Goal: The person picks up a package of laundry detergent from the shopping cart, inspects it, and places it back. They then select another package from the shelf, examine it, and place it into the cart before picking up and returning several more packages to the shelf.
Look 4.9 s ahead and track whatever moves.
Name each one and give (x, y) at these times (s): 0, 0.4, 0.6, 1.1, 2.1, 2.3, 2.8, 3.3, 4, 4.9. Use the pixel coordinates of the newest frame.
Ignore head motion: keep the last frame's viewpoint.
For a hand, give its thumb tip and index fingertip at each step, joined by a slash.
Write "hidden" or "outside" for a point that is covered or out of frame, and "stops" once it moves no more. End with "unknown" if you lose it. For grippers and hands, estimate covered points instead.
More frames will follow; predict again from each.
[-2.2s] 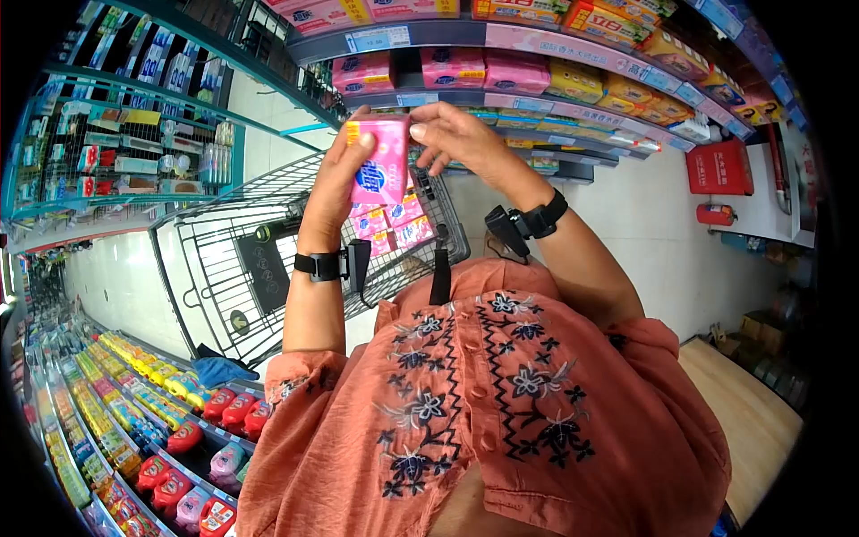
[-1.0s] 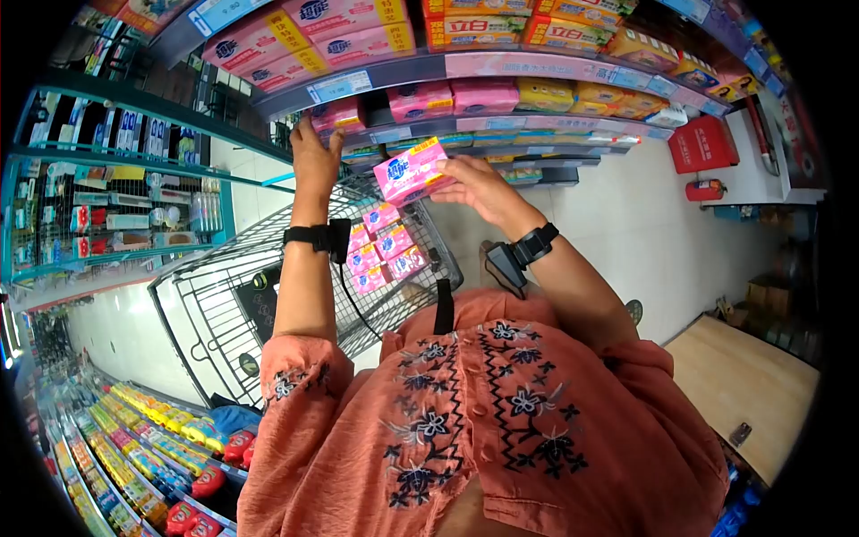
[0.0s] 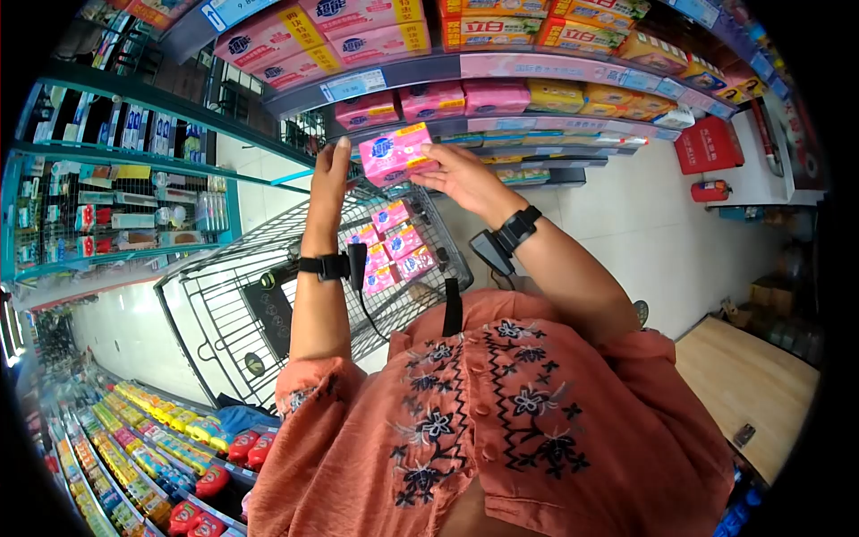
pink laundry soap pack: (396, 153) (360, 133) (364, 127) (370, 117) (373, 110) (374, 110) (375, 109) (375, 108) (370, 115) (370, 115)
left hand: (343, 140)/(338, 145) (345, 126)/(336, 125) (347, 118)/(340, 116) (346, 108)/(345, 113) (349, 105)/(347, 106) (349, 109)/(349, 108) (348, 112)/(350, 112) (349, 111)/(348, 109) (358, 228)/(354, 230) (384, 219)/(381, 206)
right hand: (430, 147)/(421, 150) (388, 131)/(383, 135) (390, 126)/(385, 131) (389, 117)/(385, 122) (398, 117)/(395, 118) (400, 119)/(396, 121) (404, 117)/(394, 118) (432, 111)/(421, 114) (467, 184)/(452, 192) (463, 223)/(452, 230)

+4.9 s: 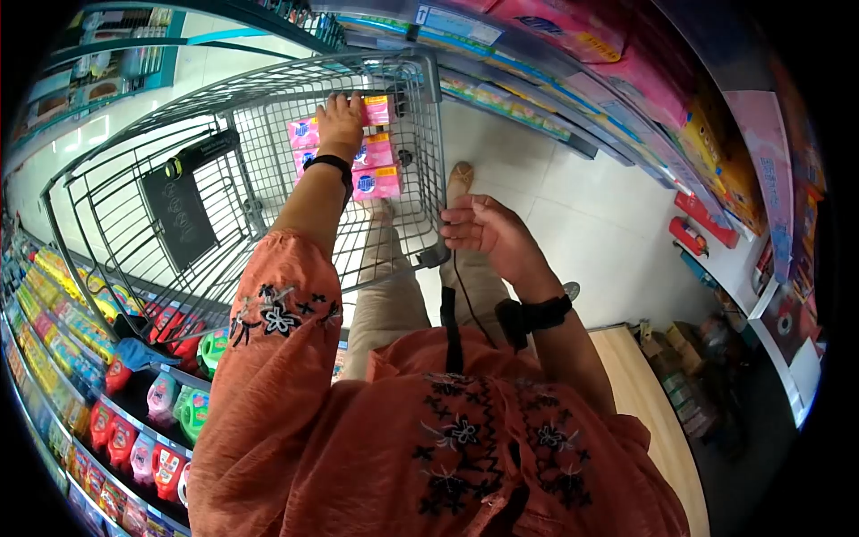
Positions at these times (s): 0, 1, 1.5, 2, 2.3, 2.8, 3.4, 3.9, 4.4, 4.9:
pink laundry soap pack: (364, 111) (391, 416) (482, 510) (510, 513) (516, 506) (527, 483) (547, 496) (534, 473) (506, 486) (548, 432)
left hand: (352, 114)/(355, 94) (308, 252)/(356, 208) (332, 289)/(440, 277) (298, 317)/(440, 278) (296, 293)/(441, 279) (300, 279)/(440, 242) (406, 365)/(451, 236) (361, 257)/(426, 184) (280, 269)/(374, 181) (408, 367)/(415, 189)
right hand: (481, 203)/(458, 202) (535, 266)/(471, 199) (585, 358)/(491, 280) (617, 333)/(510, 278) (625, 328)/(513, 271) (627, 290)/(517, 252) (624, 329)/(570, 195) (489, 356)/(592, 201) (497, 312)/(565, 203) (517, 242)/(577, 157)

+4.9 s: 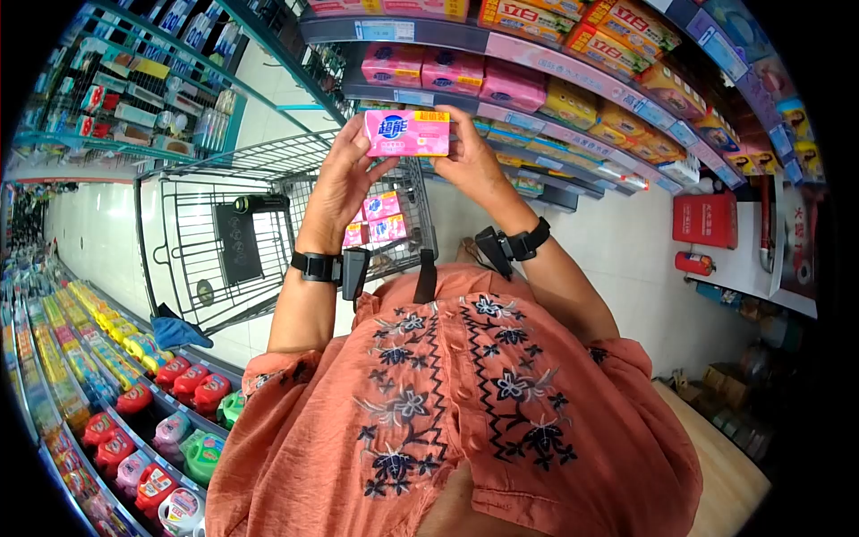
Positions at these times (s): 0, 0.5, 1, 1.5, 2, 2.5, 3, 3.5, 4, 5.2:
pink laundry soap pack: (407, 133) (424, 130) (429, 134) (450, 111) (443, 150) (422, 140) (447, 111) (443, 92) (449, 79) (451, 69)
left hand: (366, 135)/(375, 114) (407, 168)/(391, 113) (403, 132)/(411, 119) (422, 102)/(431, 108) (425, 149)/(428, 159) (403, 143)/(408, 144) (426, 109)/(420, 106) (426, 88)/(424, 92) (425, 75)/(432, 84) (423, 62)/(429, 77)
right hand: (433, 157)/(439, 109) (440, 150)/(458, 95) (440, 158)/(456, 118) (461, 136)/(470, 117) (462, 162)/(463, 144) (442, 154)/(445, 135) (466, 128)/(465, 123) (464, 110)/(465, 111) (465, 99)/(465, 97) (455, 98)/(468, 88)

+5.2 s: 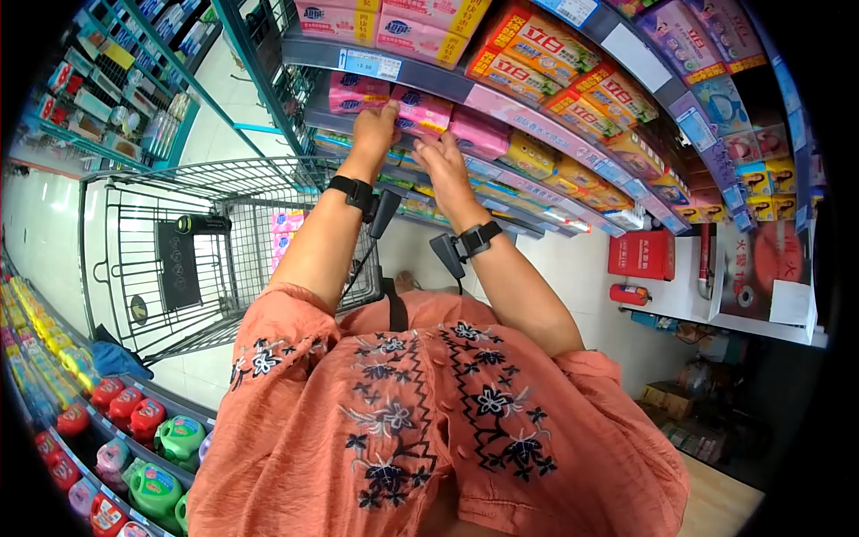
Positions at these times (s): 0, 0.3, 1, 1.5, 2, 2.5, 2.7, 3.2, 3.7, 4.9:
pink laundry soap pack: (358, 93) (358, 93) (358, 93) (358, 93) (362, 96) (364, 98) (362, 99) (350, 101) (349, 100) (332, 97)
left hand: (395, 100)/(397, 115) (398, 101)/(399, 112) (400, 104)/(398, 114) (348, 91)/(334, 94) (364, 94)/(337, 71) (389, 73)/(363, 46) (391, 72)/(364, 45) (392, 78)/(380, 56) (389, 69)/(376, 51) (383, 65)/(372, 44)
right hand: (423, 143)/(434, 132) (424, 142)/(440, 131) (422, 141)/(441, 130) (429, 165)/(433, 152) (436, 182)/(432, 171) (455, 203)/(449, 195) (456, 203)/(450, 197) (456, 205)/(450, 199) (458, 206)/(452, 202) (456, 211)/(447, 208)

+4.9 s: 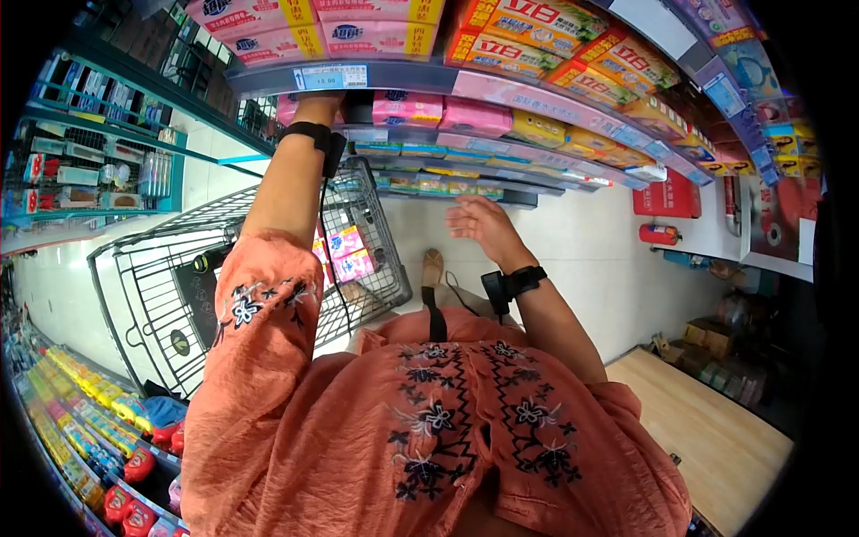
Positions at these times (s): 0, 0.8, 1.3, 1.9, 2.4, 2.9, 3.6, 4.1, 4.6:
pink laundry soap pack: (293, 241) (293, 241) (293, 241) (300, 232) (299, 226) (294, 248) (305, 260) (317, 265) (307, 255)
left hand: (354, 60)/(335, 40) (346, 79)/(315, 61) (283, 221)/(270, 217) (317, 234)/(284, 226) (310, 227)/(284, 221) (277, 249)/(299, 245) (274, 285)/(294, 265) (276, 272)/(301, 272) (301, 293)/(260, 241)
right hand: (468, 202)/(458, 200) (412, 195)/(403, 193) (360, 218)/(356, 219) (347, 238)/(344, 239) (348, 242)/(346, 240) (303, 268)/(301, 221) (337, 230)/(331, 230) (342, 230)/(335, 235) (357, 246)/(328, 191)

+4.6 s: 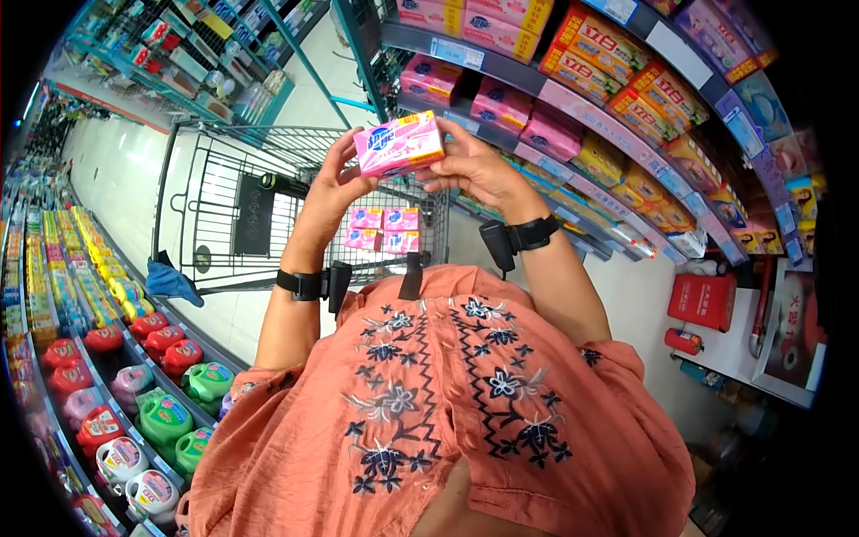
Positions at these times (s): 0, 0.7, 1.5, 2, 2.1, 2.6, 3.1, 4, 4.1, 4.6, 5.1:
pink laundry soap pack: (399, 144) (382, 133) (412, 123) (417, 102) (420, 99) (420, 91) (424, 87) (428, 81) stops
left hand: (376, 176)/(361, 132) (359, 165)/(341, 112) (393, 125)/(395, 112) (406, 98)/(402, 89) (407, 95)/(400, 87) (411, 92)/(402, 84) (414, 84)/(407, 78) (421, 73)/(413, 68) stops
right hand: (436, 162)/(427, 124) (421, 153)/(416, 99) (438, 130)/(442, 118) (434, 110)/(431, 120) (434, 107)/(433, 119) (439, 95)/(438, 110) (445, 89)/(440, 108) (450, 82)/(444, 100) (449, 81)/(443, 100) (452, 81)/(445, 95) (451, 81)/(445, 92)

